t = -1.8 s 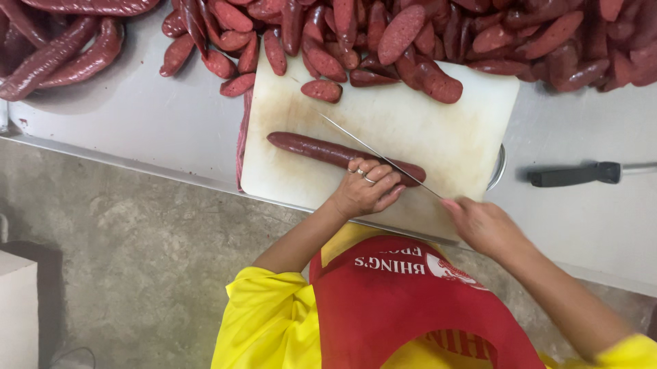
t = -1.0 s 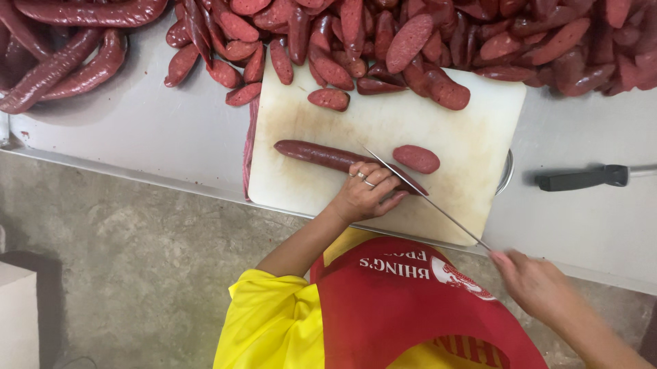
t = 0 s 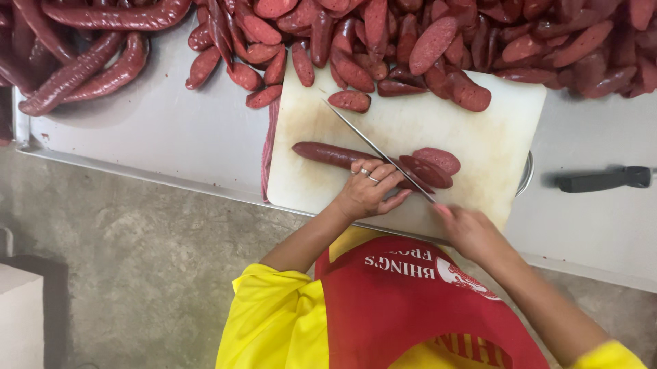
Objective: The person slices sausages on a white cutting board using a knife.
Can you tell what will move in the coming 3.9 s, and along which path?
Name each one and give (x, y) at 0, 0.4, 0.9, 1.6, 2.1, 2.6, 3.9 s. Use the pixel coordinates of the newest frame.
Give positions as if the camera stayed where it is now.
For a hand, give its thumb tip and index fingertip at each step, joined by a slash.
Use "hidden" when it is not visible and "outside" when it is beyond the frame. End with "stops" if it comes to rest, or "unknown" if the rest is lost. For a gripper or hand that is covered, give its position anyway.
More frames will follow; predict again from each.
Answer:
large kitchen knife: (392, 164) (447, 209) (379, 155) (442, 211) (401, 178) (397, 180) (389, 177)
dark red sausage: (370, 165) (375, 165) (378, 165) (376, 160) (377, 159) stops
left hand: (405, 191)/(401, 178) (395, 187)/(390, 172) (398, 188)/(393, 174) (380, 179)/(374, 168) (369, 176)/(362, 166) (369, 174)/(361, 164) (348, 167)/(339, 156)
right hand: (443, 210)/(453, 227) (498, 247)/(498, 260) (426, 197)/(431, 204) (491, 251)/(500, 263) (443, 214)/(449, 226) (445, 217)/(454, 229) (431, 208)/(442, 228)

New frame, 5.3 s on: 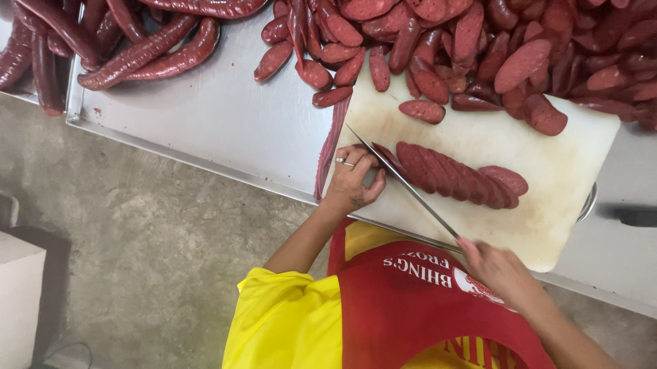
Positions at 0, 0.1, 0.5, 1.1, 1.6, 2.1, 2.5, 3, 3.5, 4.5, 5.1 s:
large kitchen knife: (417, 196) (393, 174) (437, 211) (507, 229) (457, 171) (601, 20) (528, 86) (497, 162) (501, 273) (514, 295) (489, 259)
dark red sausage: (433, 172) (433, 173) (445, 173) (467, 187) (418, 122) hidden hidden hidden hidden hidden hidden
dark red sausage: (200, 6) (200, 6) (200, 6) (200, 6) (200, 6) (200, 6) (204, 18) (401, 191) (430, 209) (429, 209) (424, 209)
left hand: (379, 171)/(376, 162) (379, 171)/(376, 163) (383, 168)/(378, 159) (459, 186)/(431, 158) (440, 136)/(385, 92) outside (231, 28)/outside (431, 229)/(452, 200) (465, 243)/(468, 243) (468, 243)/(468, 235) (446, 236)/(446, 226)
right hand: (463, 242)/(472, 256) (440, 222)/(451, 237) (480, 243)/(487, 271) (548, 266)/(532, 298) (487, 185)/(478, 230) (618, 71)/(540, 123) (511, 178)/(466, 197) (536, 238)/(506, 253) (567, 337)/(571, 337) (579, 359)/(577, 363) (541, 307)/(535, 306)

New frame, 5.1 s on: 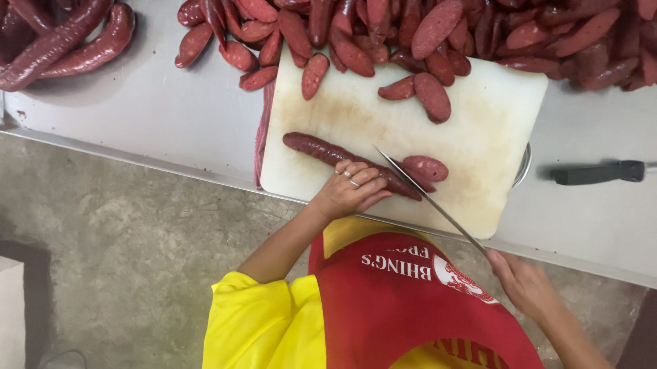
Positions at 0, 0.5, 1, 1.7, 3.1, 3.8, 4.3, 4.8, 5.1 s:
large kitchen knife: (446, 214) (368, 156) (442, 229) (389, 172) (438, 238) (455, 248) (447, 238) (434, 239) (425, 239)
dark red sausage: (357, 166) (353, 161) (352, 156) (347, 153) stops
left hand: (387, 193)/(383, 182) (385, 189)/(380, 179) (369, 179)/(364, 168) (367, 180)/(363, 169) (367, 175)/(358, 166) (368, 173)/(366, 152) (368, 175)/(359, 161) (354, 173)/(345, 164) (353, 173)/(344, 164)
right hand: (495, 254)/(494, 255) (411, 198)/(423, 213) (500, 280)/(502, 286) (434, 217)/(432, 245) (493, 299)/(509, 304) (509, 305)/(515, 320) (511, 291)/(514, 327) (490, 293)/(493, 293) (480, 289)/(486, 297)

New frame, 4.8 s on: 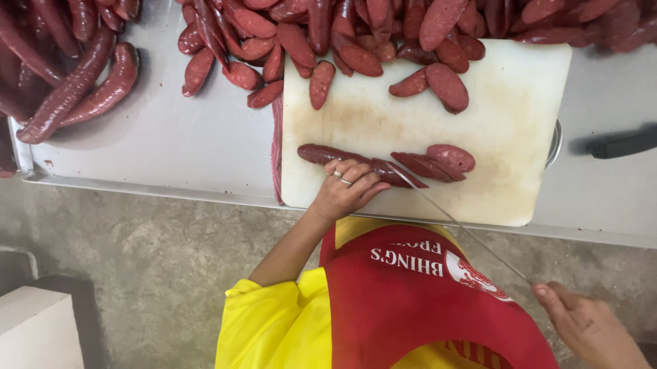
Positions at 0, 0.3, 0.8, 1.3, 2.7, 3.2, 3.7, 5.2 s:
large kitchen knife: (474, 237) (465, 238) (349, 150) (436, 217) (307, 132) (410, 213) (300, 134) outside
dark red sausage: (377, 167) (373, 166) (375, 161) (376, 161) (370, 149) (376, 152) (376, 152) outside
left hand: (386, 184)/(377, 177) (385, 184)/(376, 178) (376, 180)/(371, 173) (363, 175)/(353, 166) (340, 168)/(334, 161) (329, 166)/(321, 155) (328, 166)/(323, 158) unknown
right hand: (544, 291)/(545, 288) (533, 288)/(538, 293) (398, 187)/(414, 200) (494, 265)/(500, 271) (361, 172)/(382, 183) (460, 256)/(467, 264) (349, 170)/(370, 187) outside/(467, 57)

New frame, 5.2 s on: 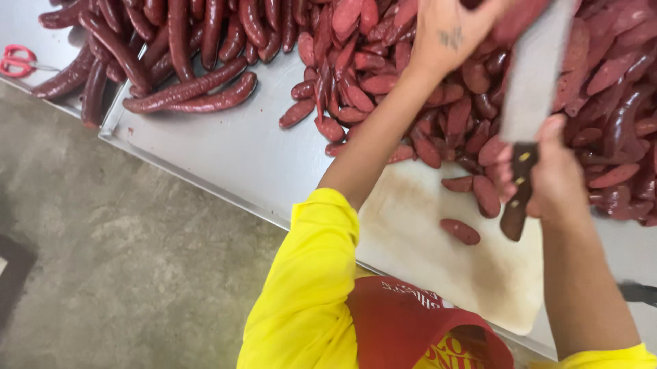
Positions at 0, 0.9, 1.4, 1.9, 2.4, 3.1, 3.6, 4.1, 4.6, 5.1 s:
large kitchen knife: (536, 77) (522, 169) (503, 176) (510, 147) (516, 191) (476, 239) (476, 298) (437, 239) (440, 264) (452, 278)
dark red sausage: hidden hidden outside outside (342, 22) (421, 213) (424, 209) (427, 212) (419, 209) (419, 207)
right hand: (558, 128)/(506, 169) (508, 238)/(465, 250) (479, 193)/(446, 202) (471, 174)/(460, 184) (500, 225)/(455, 224) (511, 307)/(489, 317) (520, 349)/(525, 358) (475, 285)/(474, 289) (476, 316)/(478, 325) (491, 324)/(489, 334)

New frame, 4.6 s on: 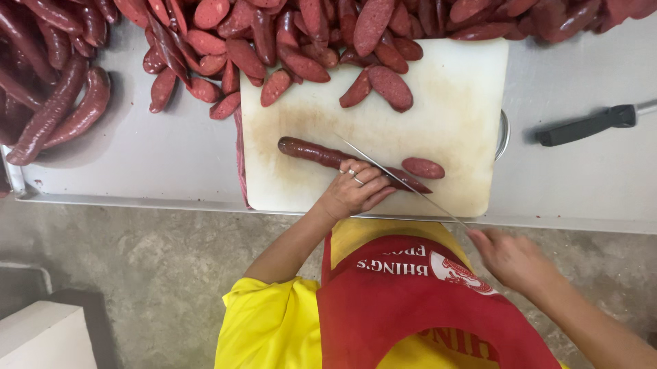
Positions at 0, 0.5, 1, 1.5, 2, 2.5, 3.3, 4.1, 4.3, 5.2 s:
large kitchen knife: (421, 195) (439, 204) (357, 151) (432, 215) (367, 163) (371, 175) (371, 182) (359, 183) (287, 135) (312, 147)
dark red sausage: (354, 165) (352, 165) (346, 160) (345, 161) (346, 162) (342, 158) (342, 155) (350, 156) (352, 157) (353, 163)
left hand: (391, 190)/(387, 182) (372, 183)/(365, 173) (369, 179)/(361, 170) (352, 174)/(342, 164) (338, 172)/(330, 163) (331, 167)/(322, 158) (316, 164)/(309, 157) (300, 163)/(293, 155) (297, 162)/(294, 155) (294, 157)/(286, 153)
right hand: (471, 236)/(480, 241) (489, 239)/(495, 245) (409, 194)/(423, 203) (481, 259)/(492, 258) (415, 201)/(419, 198) (412, 209)/(426, 216) (408, 217)/(428, 224) (402, 220)/(421, 226) (337, 171)/(363, 186) (358, 189)/(377, 189)

